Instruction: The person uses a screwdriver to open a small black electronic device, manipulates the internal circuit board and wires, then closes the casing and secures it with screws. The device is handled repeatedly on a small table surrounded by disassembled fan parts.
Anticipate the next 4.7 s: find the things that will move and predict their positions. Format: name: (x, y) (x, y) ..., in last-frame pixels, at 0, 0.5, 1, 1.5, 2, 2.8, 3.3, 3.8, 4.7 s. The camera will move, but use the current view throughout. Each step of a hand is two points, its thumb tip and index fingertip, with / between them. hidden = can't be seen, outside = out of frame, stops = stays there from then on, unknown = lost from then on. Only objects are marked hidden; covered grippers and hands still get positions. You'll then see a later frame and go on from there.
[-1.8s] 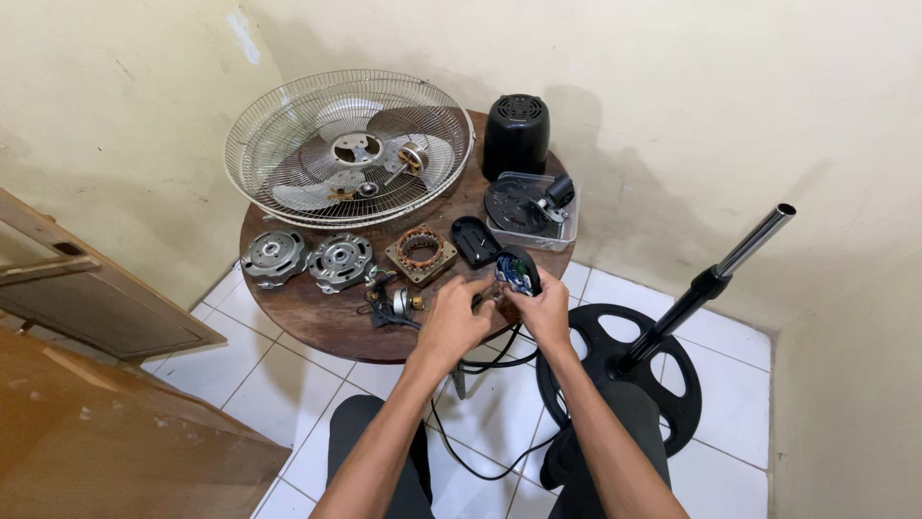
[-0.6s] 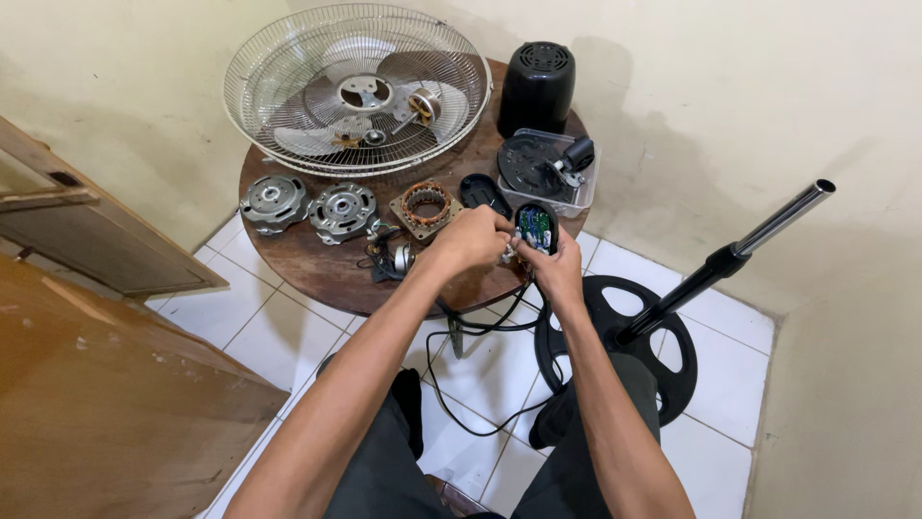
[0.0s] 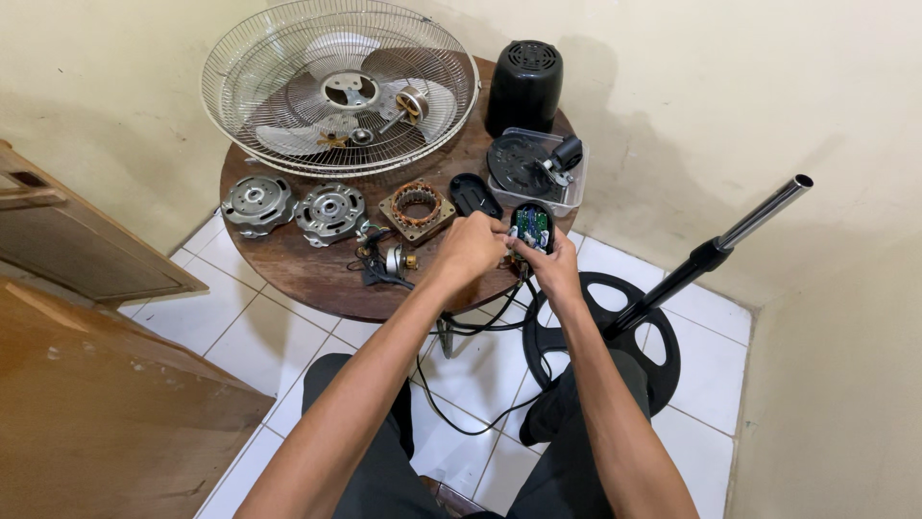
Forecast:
screwdriver with black handle: (501, 241) (500, 236) (491, 243) (482, 251) (481, 250) (493, 244) (496, 232) (479, 186) (473, 176)
left hand: (508, 239)/(506, 228) (493, 243)/(499, 231) (482, 264)/(483, 248) (480, 255)/(489, 237) (489, 245)/(501, 229) (491, 245)/(490, 237) (487, 233)/(483, 230) (477, 201)/(476, 194) (476, 190)/(467, 188)

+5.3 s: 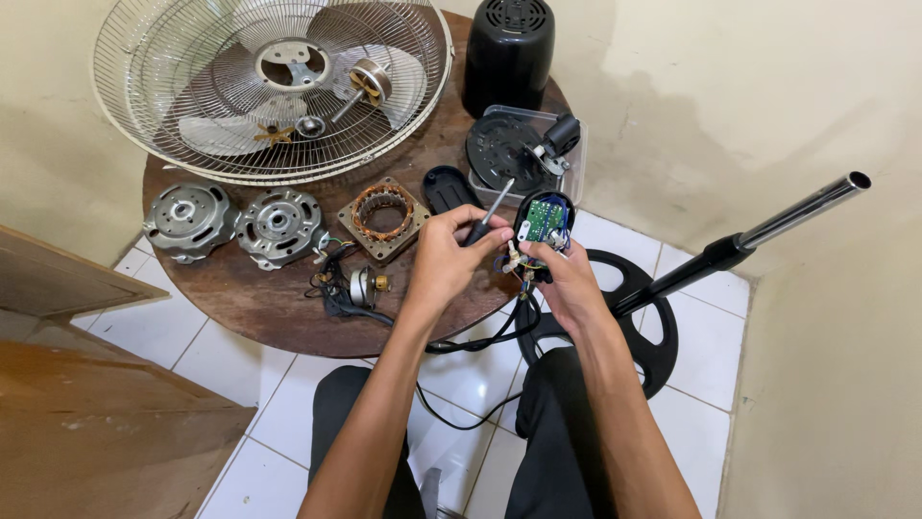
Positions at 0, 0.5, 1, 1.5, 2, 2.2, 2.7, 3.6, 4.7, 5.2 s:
black oval casing with circuit board: (545, 223) (526, 225) (519, 228) (513, 231) (514, 234) stops
screwdriver with black handle: (486, 219) (475, 225) (470, 230) (465, 235) (469, 239) (470, 240) (474, 240) (471, 237) (470, 239) (460, 277)
left hand: (506, 234)/(504, 226) (496, 239)/(493, 233) (491, 244)/(487, 237) (486, 248)/(481, 241) (484, 250)/(482, 238) (486, 256)/(480, 241) (492, 254)/(487, 244) (494, 251)/(487, 247) (481, 250)/(480, 256) (468, 285)/(476, 258)
right hand: (527, 245)/(524, 234) (509, 246)/(501, 236) (502, 247)/(496, 240) (498, 251)/(493, 240) (497, 252)/(492, 239) (497, 255)/(495, 239) (498, 254)/(496, 237) (499, 256)/(496, 234) (498, 257)/(494, 245) (499, 255)/(496, 245)

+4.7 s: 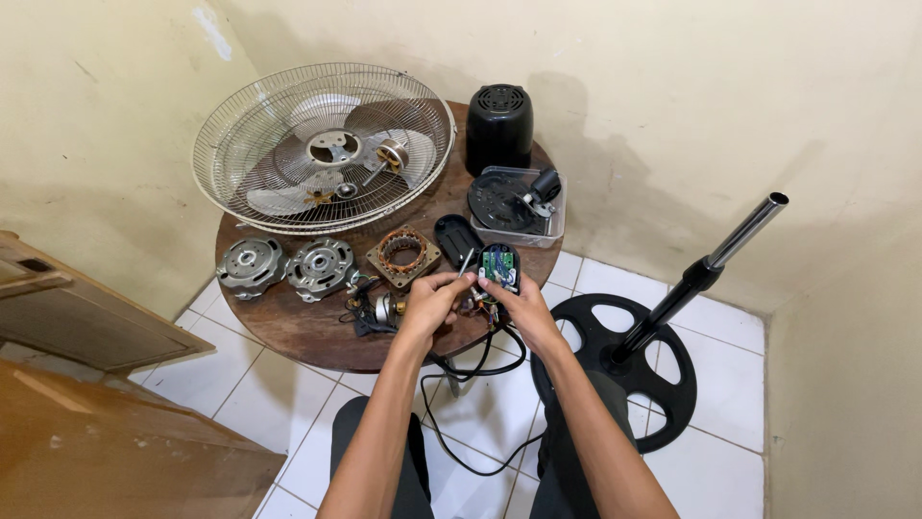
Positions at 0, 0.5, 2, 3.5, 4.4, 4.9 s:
black oval casing with circuit board: (498, 270) (499, 269) (430, 267) (465, 292) stops
screwdriver with black handle: (462, 270) (451, 295) (376, 302) (430, 269) (432, 273) (427, 279)
left hand: (470, 277)/(472, 284) (457, 300)/(464, 280) (379, 302)/(381, 280) (450, 265)/(428, 265) (443, 271)/(437, 254) (437, 275)/(428, 259)
right hand: (484, 281)/(482, 274) (486, 280)/(484, 275) (413, 291)/(424, 263) (447, 301)/(455, 257) (445, 307)/(447, 297) (444, 310)/(446, 299)

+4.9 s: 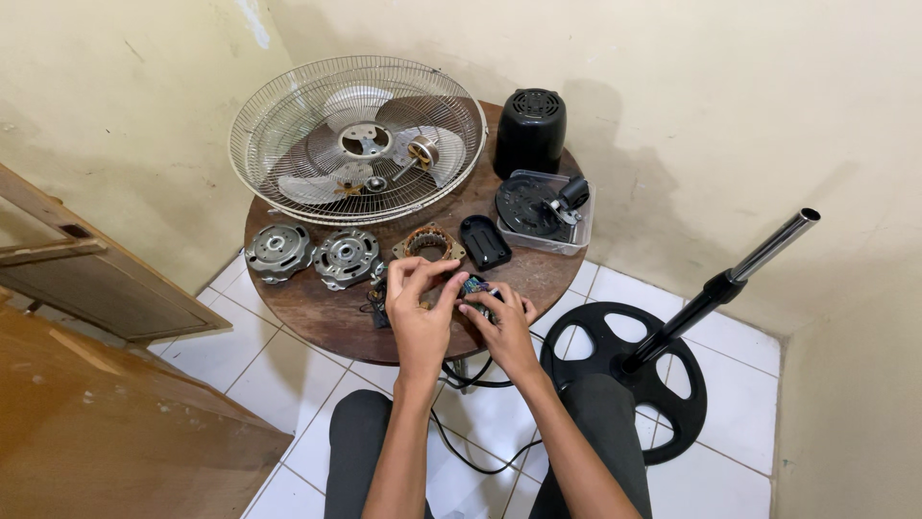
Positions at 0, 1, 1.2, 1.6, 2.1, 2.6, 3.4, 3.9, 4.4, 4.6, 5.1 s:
left hand: (461, 275)/(453, 259) (466, 276)/(461, 265) (456, 272)/(453, 245) (462, 274)/(461, 257) (465, 274)/(460, 259) (465, 279)/(463, 262) (474, 287)/(470, 259) (479, 291)/(474, 264) (477, 285)/(469, 262) (466, 276)/(464, 254) (471, 283)/(473, 258)

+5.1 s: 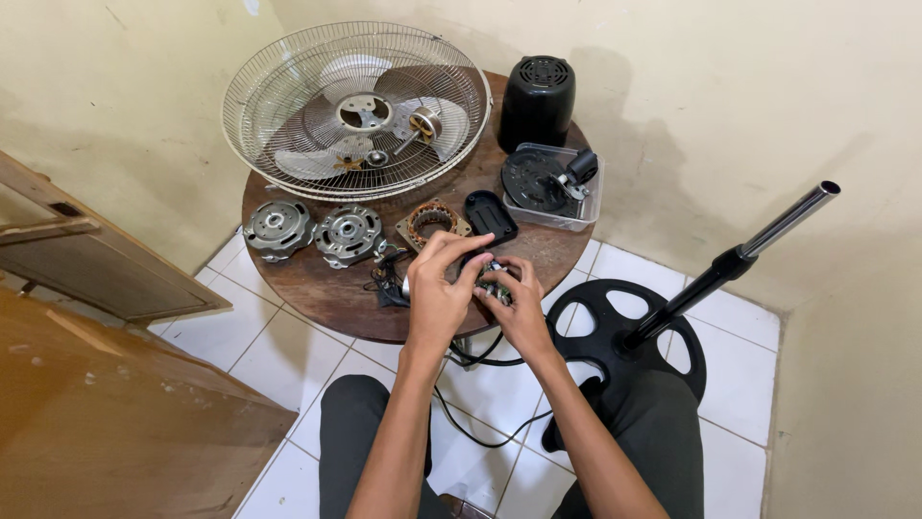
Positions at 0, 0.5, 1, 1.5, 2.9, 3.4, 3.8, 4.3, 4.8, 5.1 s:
left hand: (485, 259)/(488, 232) (488, 254)/(483, 235) (477, 249)/(479, 221) (467, 234)/(474, 249) (495, 224)/(480, 260) (451, 231)/(462, 269) (485, 221)/(469, 254) (434, 231)/(457, 263) (490, 231)/(491, 259) (473, 223)/(484, 258)
right hand: (477, 294)/(484, 279) (472, 305)/(486, 278) (474, 307)/(510, 248) (478, 309)/(513, 252) (476, 309)/(502, 256) (478, 312)/(501, 243) (477, 311)/(499, 248) stops

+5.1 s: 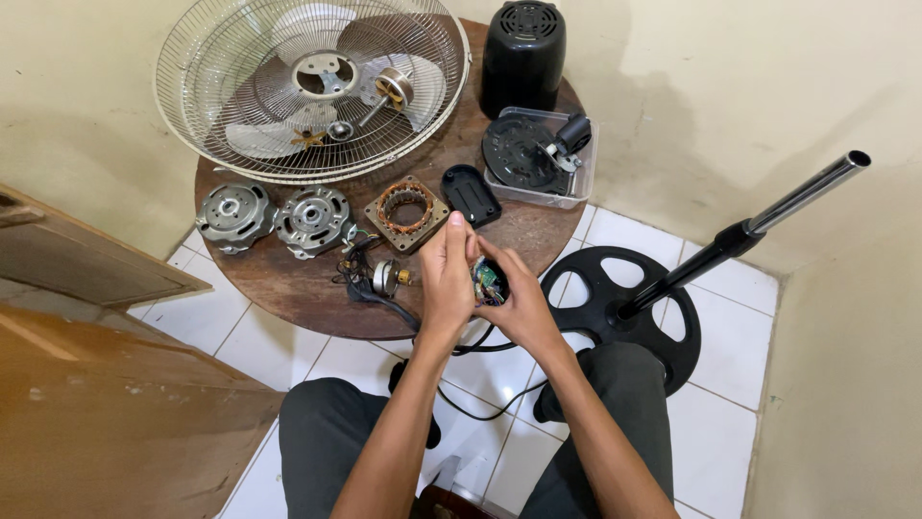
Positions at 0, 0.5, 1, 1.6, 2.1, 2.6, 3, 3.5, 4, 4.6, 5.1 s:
black oval casing with circuit board: (488, 280) (486, 279) (492, 258) (485, 260) (487, 260) (489, 259) (488, 262) (490, 258) (488, 264) (489, 266) (504, 259)
screwdriver with black handle: (463, 264) (472, 262) (448, 283) (463, 285) (456, 287) (454, 282) (455, 278) hidden hidden hidden (444, 246)
left hand: (453, 212)/(468, 252) (462, 205)/(455, 248) (456, 281)/(443, 277) (457, 304)/(466, 272) (454, 297)/(458, 280) (452, 290)/(455, 274) (457, 283)/(458, 272) (485, 294)/(489, 271) (485, 290)/(493, 268) (481, 293)/(490, 267) (465, 245)/(452, 247)
right hand: (469, 309)/(479, 239) (465, 309)/(483, 241) (488, 291)/(502, 228) (493, 294)/(490, 231) (490, 297)/(493, 233) (492, 295)/(495, 233) (493, 296)/(492, 235) (486, 294)/(496, 230) (491, 298)/(497, 235) (490, 303)/(491, 238) (506, 291)/(521, 243)

